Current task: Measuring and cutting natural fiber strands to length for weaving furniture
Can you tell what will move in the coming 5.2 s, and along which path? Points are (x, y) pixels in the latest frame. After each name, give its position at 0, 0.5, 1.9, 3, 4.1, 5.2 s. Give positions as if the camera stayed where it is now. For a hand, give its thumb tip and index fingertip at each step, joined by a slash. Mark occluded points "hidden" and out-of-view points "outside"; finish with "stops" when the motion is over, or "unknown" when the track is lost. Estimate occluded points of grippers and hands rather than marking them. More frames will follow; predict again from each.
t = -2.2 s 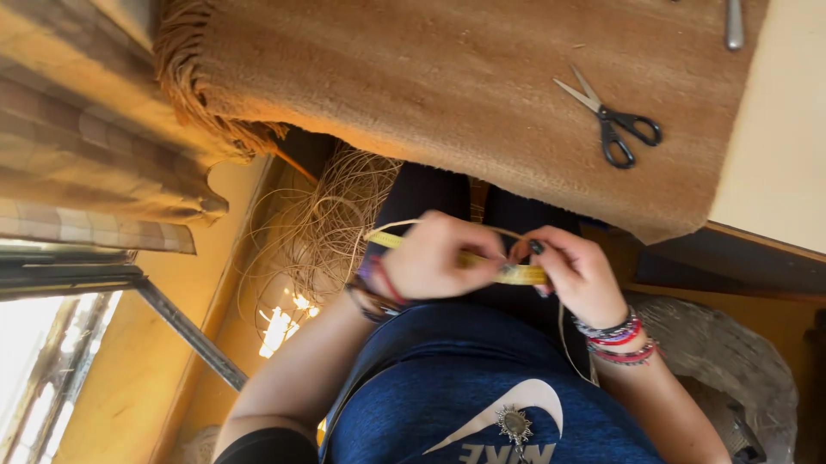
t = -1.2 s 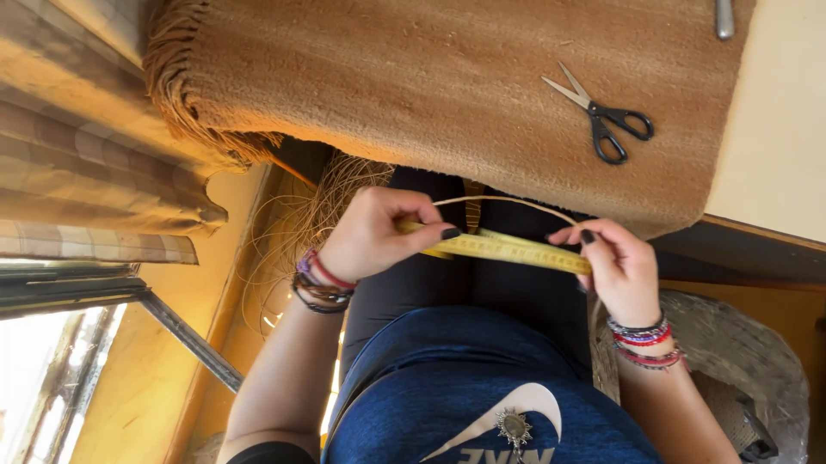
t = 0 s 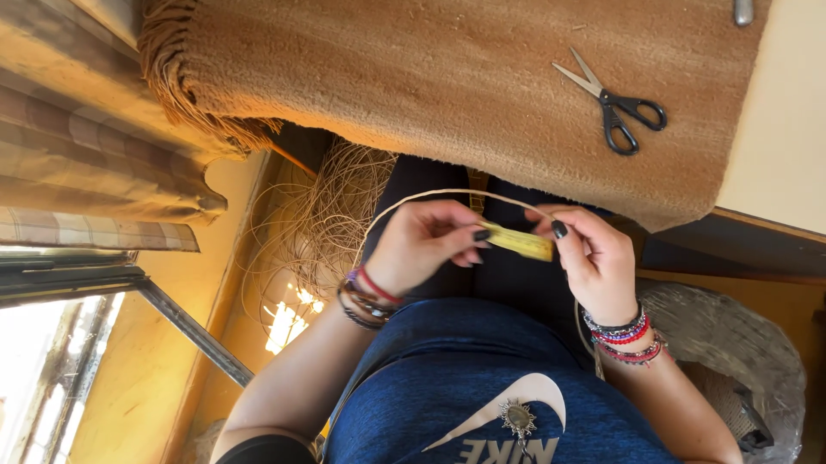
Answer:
yellow measuring tape: (516, 241) (520, 240) (514, 244) (525, 260) (540, 271) (504, 266)
tan fiber strands: (465, 192) (448, 218) (524, 263) (515, 276) (533, 280) (503, 274)
left hand: (481, 236)/(485, 229) (512, 243)/(517, 240) (518, 261)/(513, 233) (516, 263)/(514, 256) (533, 268)/(532, 263) (474, 254)/(463, 257)
right hand: (549, 222)/(533, 227) (530, 232)/(509, 215) (530, 266)/(522, 262) (540, 266)/(532, 266) (552, 275)/(545, 271) (544, 269)/(533, 262)

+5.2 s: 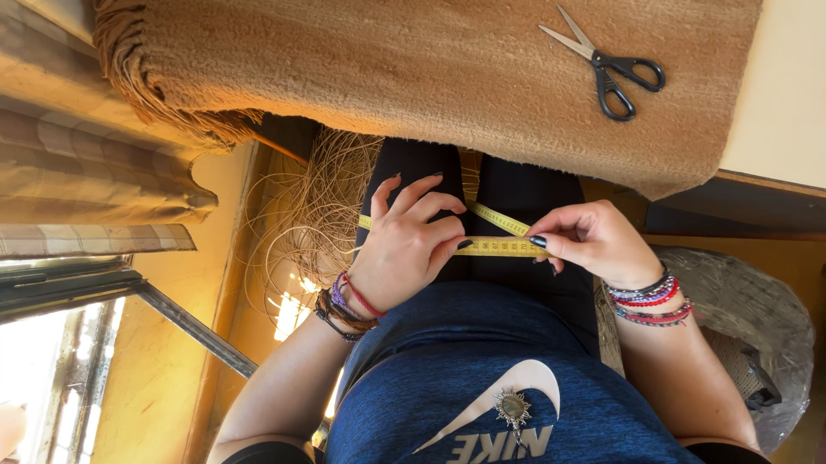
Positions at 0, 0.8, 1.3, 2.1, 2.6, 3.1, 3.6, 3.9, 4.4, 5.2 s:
yellow measuring tape: (498, 246) (472, 254) (451, 231) stops
black-handled scissors: (603, 63) (603, 63) (590, 50) (528, 223) (501, 244) (484, 233) (515, 181) (540, 101) (550, 102) (550, 102)
tan fiber strands: (498, 254) (469, 234) (509, 157) (495, 154) (469, 177) (494, 202) (466, 187) (495, 182) (511, 170) (516, 196)
left hand: (465, 236)/(454, 240) (456, 242)/(453, 243) (470, 167)/(474, 165) (456, 165)/(462, 163) (426, 199)/(439, 193) (460, 221)/(468, 225) (461, 200)/(464, 226) (471, 194)/(473, 222) (514, 178)/(518, 195) (524, 184)/(533, 184)
right hand: (540, 246)/(529, 239) (491, 235)/(480, 224) (604, 111)/(607, 62) (532, 281)/(518, 251) (500, 287)/(492, 261) (475, 272)/(479, 252) (512, 229)/(513, 201) (566, 133)/(568, 114) (555, 186)/(536, 194) (527, 218)/(507, 232)

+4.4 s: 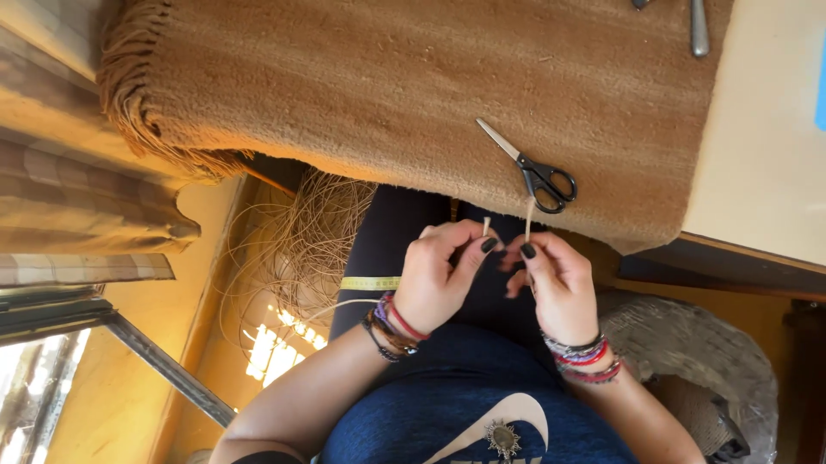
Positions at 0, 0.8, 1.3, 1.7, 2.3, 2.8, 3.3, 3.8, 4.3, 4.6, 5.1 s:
tan fiber strands: (488, 227) (492, 253) (475, 240) (502, 277) (503, 263) (523, 279) (534, 308) (511, 282) (508, 262) (521, 298) (520, 271)
left hand: (491, 237)/(494, 253) (499, 246)/(507, 245) (423, 205)/(448, 209) (399, 217)/(356, 170) (397, 249)/(391, 255) (471, 278)/(476, 282) (523, 317)/(516, 295) (427, 279)/(440, 261) (399, 253)/(396, 252) (519, 307)/(509, 294) (450, 283)/(447, 243)
right hand: (529, 243)/(512, 249) (502, 273)/(484, 284) (527, 274)/(513, 285) (559, 290)/(551, 304) (617, 287)/(606, 299) (573, 292)/(558, 295) (549, 306)/(542, 307) (595, 298)/(588, 299) (634, 283)/(624, 293) (533, 295)/(530, 301) (594, 292)/(586, 291)

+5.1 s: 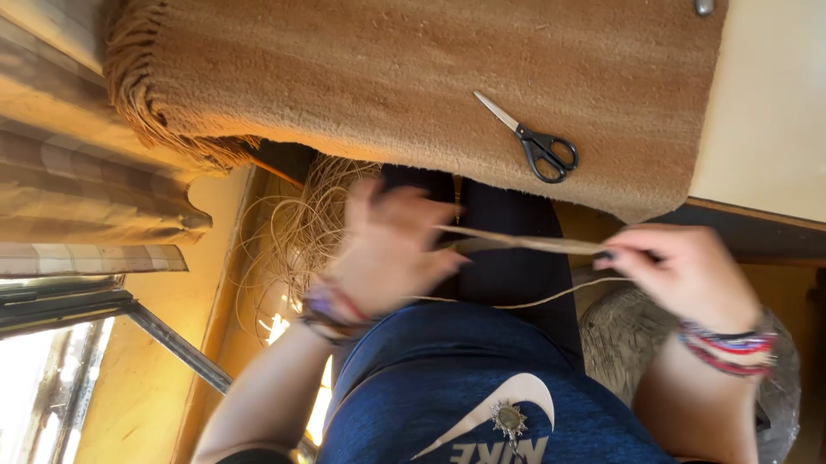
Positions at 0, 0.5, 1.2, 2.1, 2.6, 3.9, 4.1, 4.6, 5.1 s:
tan fiber strands: (529, 241) (519, 223) (516, 227) (538, 262) (524, 247) (501, 207) (514, 235) (477, 200) (480, 189)
left hand: (458, 253)/(453, 213) (415, 222)/(408, 223) (405, 225)/(401, 219) (534, 272)/(521, 257) (434, 235)/(441, 210) (365, 199)/(356, 204) (436, 229)/(429, 181) (536, 306)/(539, 242) (529, 287)/(554, 278)
right hand: (606, 257)/(597, 258) (647, 244)/(634, 250) (641, 251)/(631, 256) (549, 259)/(547, 266) (608, 260)/(598, 259) (655, 234)/(644, 241) (603, 242)/(594, 242) (553, 216)/(546, 224) (563, 209)/(554, 217)

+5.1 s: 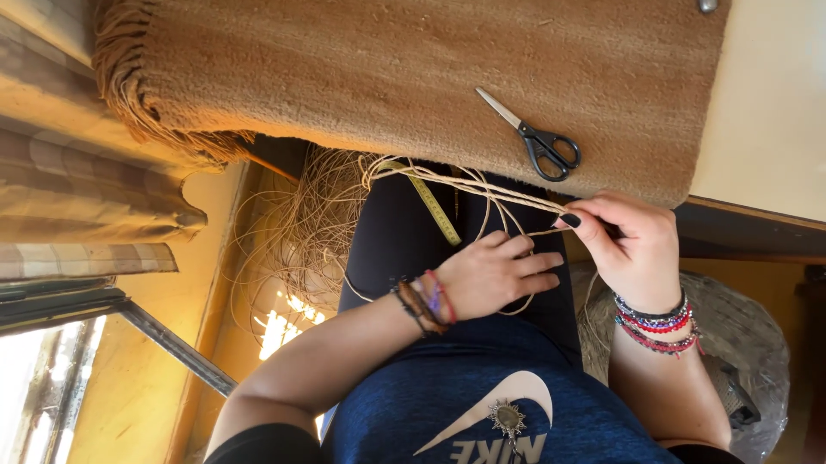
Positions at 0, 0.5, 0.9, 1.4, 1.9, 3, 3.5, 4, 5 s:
black-handled scissors: (529, 134) (529, 134) (529, 134) (529, 134) (529, 134) (529, 134) (529, 137) (559, 235) (526, 227)
tan fiber strands: (484, 189) (492, 198) (524, 253) (520, 227) (524, 210) (518, 245) (505, 207) (470, 174) (490, 214)
left hand: (533, 288)/(557, 279) (345, 203)/(373, 183) (515, 248)/(511, 231) (417, 224)/(417, 184) (409, 218)/(417, 211) (512, 264)/(520, 200) (484, 216)/(480, 222) (445, 192)/(451, 187) (482, 228)/(480, 243)
right hand: (570, 211)/(560, 219) (582, 223)/(572, 232) (543, 243)/(533, 244) (608, 247)/(598, 246) (631, 234)/(620, 232) (536, 244)/(535, 245) (549, 178)/(548, 132) (571, 294)/(531, 263) (515, 258)/(515, 252)

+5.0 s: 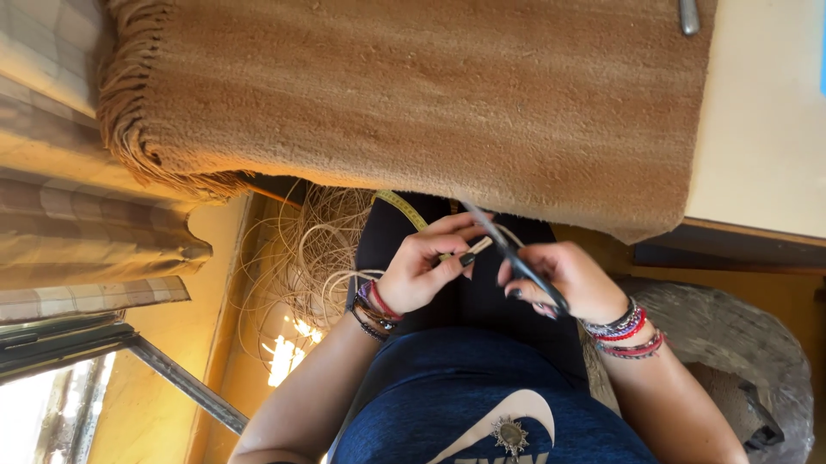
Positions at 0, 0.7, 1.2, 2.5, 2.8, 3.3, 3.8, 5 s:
black-handled scissors: (514, 259) (536, 159) stops
tan fiber strands: (480, 245) (493, 213) (499, 204) (527, 276) (519, 247) (537, 290) (514, 226) (523, 247)
left hand: (472, 259)/(471, 274) (488, 234)/(499, 240) (494, 217)/(511, 209) (535, 293)/(525, 252) (442, 256)/(449, 251) (541, 305)/(528, 253) (385, 238)/(372, 231) (437, 252)/(436, 248)
right hand: (509, 286)/(509, 278) (521, 230)/(510, 227) (497, 243)/(486, 253) (536, 277)/(543, 288) (602, 276)/(585, 254) (550, 284)/(553, 283) (652, 275)/(638, 272) (616, 270)/(604, 261)

